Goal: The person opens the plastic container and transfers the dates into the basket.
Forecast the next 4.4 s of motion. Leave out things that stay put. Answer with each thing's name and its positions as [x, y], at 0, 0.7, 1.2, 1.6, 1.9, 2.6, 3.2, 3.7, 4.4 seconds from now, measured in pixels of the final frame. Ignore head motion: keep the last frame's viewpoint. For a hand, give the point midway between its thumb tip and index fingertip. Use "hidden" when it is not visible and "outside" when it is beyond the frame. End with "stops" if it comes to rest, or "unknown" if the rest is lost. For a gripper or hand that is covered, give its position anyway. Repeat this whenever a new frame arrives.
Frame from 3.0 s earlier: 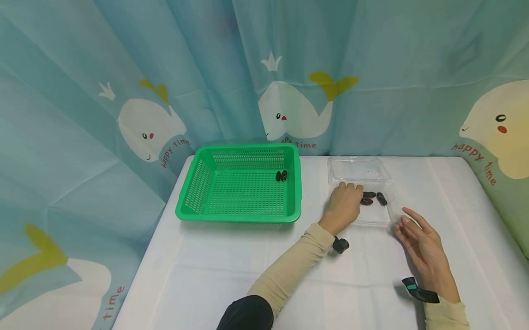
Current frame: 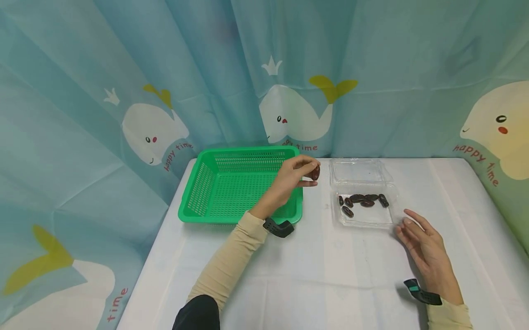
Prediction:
reddish-brown date: [315, 171] [280, 163] [270, 174] [268, 178] stops
left hand: [319, 164] [281, 157] [271, 168] [269, 172] [268, 175] [265, 176] [268, 160] [294, 162] [344, 190]

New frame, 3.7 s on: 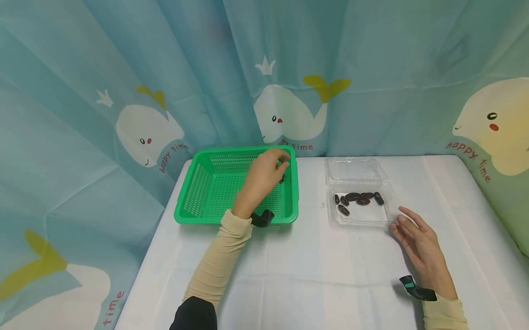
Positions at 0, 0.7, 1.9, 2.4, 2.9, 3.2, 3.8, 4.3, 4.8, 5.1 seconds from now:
plump dark brown date: [352, 196] [352, 196] hidden hidden hidden [362, 193] [364, 184] [347, 177] [313, 174] [296, 175]
left hand: [290, 162] [339, 189] [361, 204] [359, 201] [357, 200] [362, 196] [361, 182] [345, 175] [311, 172] [294, 173]

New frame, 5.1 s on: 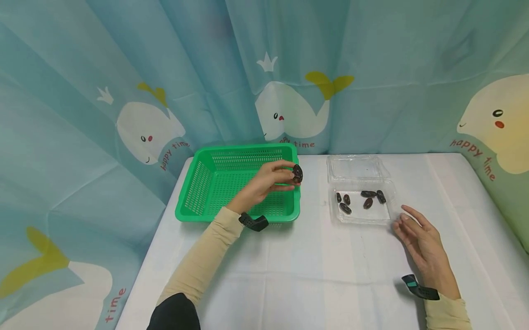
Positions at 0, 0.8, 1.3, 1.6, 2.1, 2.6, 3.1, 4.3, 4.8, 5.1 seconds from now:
plump dark brown date: [298, 173] [262, 171] [252, 171] [253, 174] stops
left hand: [296, 171] [258, 168] [250, 170] [251, 171] [252, 174] [250, 170] [264, 160] [342, 180] [353, 193] [352, 203]

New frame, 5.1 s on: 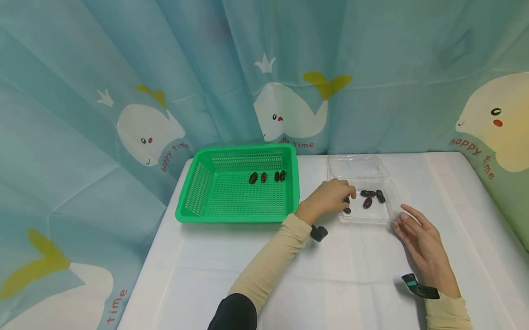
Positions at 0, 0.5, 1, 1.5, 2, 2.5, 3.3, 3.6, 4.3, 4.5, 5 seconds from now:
slender dark brown date: [346, 209] [347, 208] [348, 208] [350, 201] [351, 191] [342, 187] [299, 167] [286, 164] [249, 165] [244, 170] [242, 174]
left hand: [352, 202] [348, 211] [348, 211] [349, 204] [350, 194] [345, 190] [304, 170] [287, 162] [249, 165] [243, 169] [242, 174]

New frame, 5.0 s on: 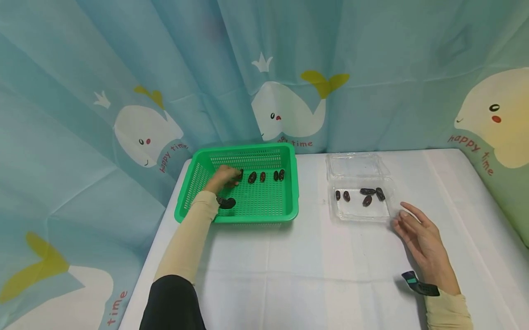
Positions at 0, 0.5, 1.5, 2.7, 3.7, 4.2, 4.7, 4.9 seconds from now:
left hand: [240, 174] [244, 177] [246, 168] [301, 172] [355, 188] [366, 192] [371, 197] [372, 199]

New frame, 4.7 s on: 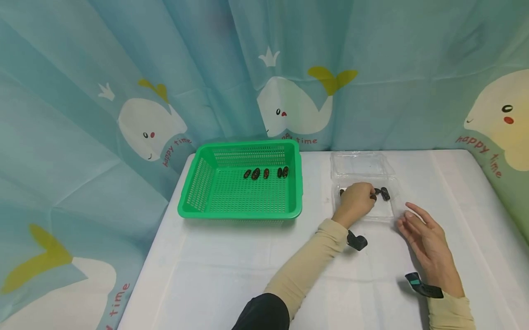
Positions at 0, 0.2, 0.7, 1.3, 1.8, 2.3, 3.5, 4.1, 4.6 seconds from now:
oval reddish-brown date: [373, 198] [375, 199] [377, 201] [378, 205] [352, 198] [319, 185] [285, 178] [284, 184] [285, 187]
left hand: [375, 196] [376, 199] [379, 201] [381, 205] [356, 199] [320, 186] [284, 174] [285, 182] [286, 186]

